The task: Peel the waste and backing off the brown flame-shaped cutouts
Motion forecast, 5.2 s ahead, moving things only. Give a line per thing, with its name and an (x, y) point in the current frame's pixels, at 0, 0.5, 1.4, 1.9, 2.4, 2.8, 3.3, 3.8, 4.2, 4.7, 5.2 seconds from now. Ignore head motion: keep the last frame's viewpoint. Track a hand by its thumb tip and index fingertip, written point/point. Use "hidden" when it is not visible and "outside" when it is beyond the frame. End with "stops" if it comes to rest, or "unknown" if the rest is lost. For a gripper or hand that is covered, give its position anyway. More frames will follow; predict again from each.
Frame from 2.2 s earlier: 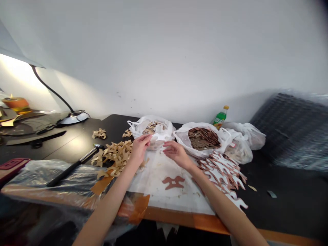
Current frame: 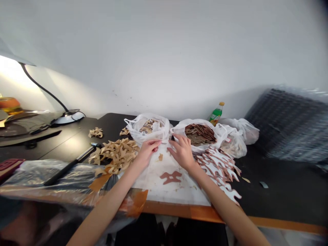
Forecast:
white flame-shaped cutout: (164, 143) (167, 147) (170, 174) (170, 175) (171, 176) (171, 177) (172, 177) (172, 176) (172, 177) (170, 177) (170, 180)
left hand: (162, 141)/(161, 142) (165, 145)/(165, 140) (168, 180)/(173, 162) (168, 179)/(173, 164) (169, 180)/(172, 168) (169, 180)/(170, 175) (169, 180)/(170, 178) (172, 187)/(171, 179) (174, 205)/(174, 179) (157, 183)/(157, 187) (159, 176)/(160, 177)
right hand: (169, 147)/(168, 142) (173, 159)/(171, 154) (173, 180)/(170, 170) (175, 180)/(172, 172) (175, 181)/(173, 174) (175, 181)/(176, 179) (175, 181)/(176, 179) (177, 181)/(175, 179) (179, 191)/(172, 178) (185, 180)/(184, 183) (174, 185)/(169, 173)

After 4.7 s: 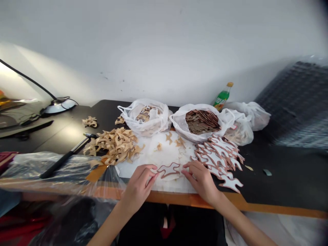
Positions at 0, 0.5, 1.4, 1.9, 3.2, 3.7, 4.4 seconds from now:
brown flame-shaped cutout: (169, 170) (169, 172) (216, 147) hidden hidden hidden hidden
white flame-shaped cutout: (169, 169) (169, 171) (216, 146) hidden hidden hidden hidden
white flame-shaped cutout: hidden hidden hidden (143, 117) (159, 144) (164, 147) (154, 137)
left hand: (154, 176)/(155, 179) (156, 169)/(158, 169) (146, 120)/(147, 119) (145, 119)/(141, 117) (162, 144)/(161, 147) (164, 149)/(166, 149) (156, 139)/(157, 141)
right hand: (185, 172)/(184, 174) (173, 176)/(168, 165) (227, 150)/(222, 145) (221, 159)/(217, 155) (225, 128)/(226, 139) (207, 111)/(210, 121) (196, 118)/(199, 123)

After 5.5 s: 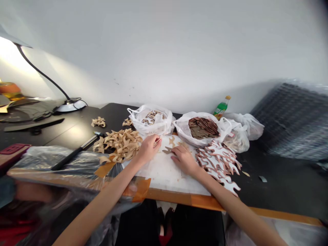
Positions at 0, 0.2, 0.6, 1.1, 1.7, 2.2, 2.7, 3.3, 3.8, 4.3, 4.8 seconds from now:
white flame-shaped cutout: (158, 141) (157, 141) (160, 142) (170, 147) (171, 146) (175, 147) (175, 147) (172, 148) stops
brown flame-shaped cutout: (170, 150) (170, 148) (171, 162) stops
left hand: (160, 140)/(160, 142) (160, 140)/(159, 142) (163, 141)/(163, 143) (170, 148)/(169, 149) (171, 149)/(170, 148) (174, 154)/(175, 147) (173, 154)/(177, 148) (171, 148)/(172, 146) (173, 150)/(173, 155) (173, 153)/(176, 152) (172, 153)/(171, 147)
right hand: (174, 156)/(171, 153) (173, 150)/(170, 150) (173, 152)/(173, 152) (181, 144)/(180, 153) (178, 147)/(176, 141) (180, 147)/(176, 146) (181, 146)/(179, 148) (173, 154)/(172, 155) (178, 149)/(175, 150) (179, 149)/(177, 149) (175, 154)/(173, 153)

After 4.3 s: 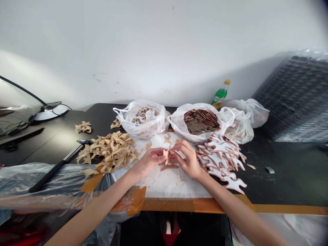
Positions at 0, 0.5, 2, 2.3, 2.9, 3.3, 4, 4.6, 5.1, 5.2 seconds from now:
white flame-shaped cutout: (165, 152) (164, 152) (139, 134) (124, 132) (137, 138) (162, 149) (169, 156) (167, 158) (169, 161) (169, 161)
tan backing paper piece: (166, 156) (169, 151) (151, 160) (131, 144) (132, 154) hidden hidden hidden hidden hidden
left hand: (167, 157)/(171, 155) (166, 157)/(165, 149) (130, 133)/(135, 133) (109, 132)/(117, 129) (127, 141)/(135, 138) (164, 163)/(170, 156) (170, 163)/(173, 152) (167, 165)/(171, 146) stops
right hand: (174, 152)/(171, 153) (169, 158)/(168, 157) (160, 159)/(160, 161) (139, 140)/(135, 144) (152, 128)/(151, 128) (166, 164)/(163, 151) (175, 162)/(170, 154) (175, 163)/(170, 156) stops

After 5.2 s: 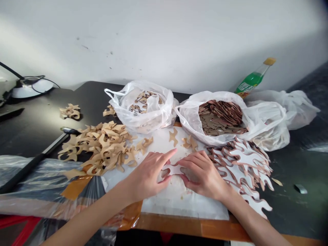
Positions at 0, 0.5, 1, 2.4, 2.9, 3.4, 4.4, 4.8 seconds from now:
white flame-shaped cutout: (174, 169) (174, 167) (174, 168) (175, 168) (174, 168) (173, 169) (173, 195) (172, 218)
brown flame-shaped cutout: (174, 171) (174, 171) (174, 171) (175, 171) (174, 171) (173, 169) (171, 186) (171, 206)
left hand: (169, 174)/(177, 151) (169, 173)/(176, 152) (169, 173)/(176, 151) (171, 168)/(172, 170) (173, 186)/(174, 173) (168, 183)/(173, 175) (140, 163)/(145, 153) (143, 146)/(146, 147)
right hand: (183, 174)/(178, 165) (183, 172)/(176, 162) (182, 173)/(176, 162) (180, 173)/(177, 168) (180, 185)/(176, 172) (181, 181)/(177, 179) (170, 229)/(168, 187) (173, 237)/(165, 226)

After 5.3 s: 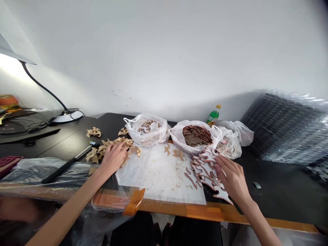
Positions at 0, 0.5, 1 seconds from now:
left hand: (126, 152)/(129, 149) (118, 144)/(119, 139) (107, 144)/(108, 142)
right hand: (219, 169)/(215, 159) (228, 107)/(227, 115) (214, 108)/(217, 109)

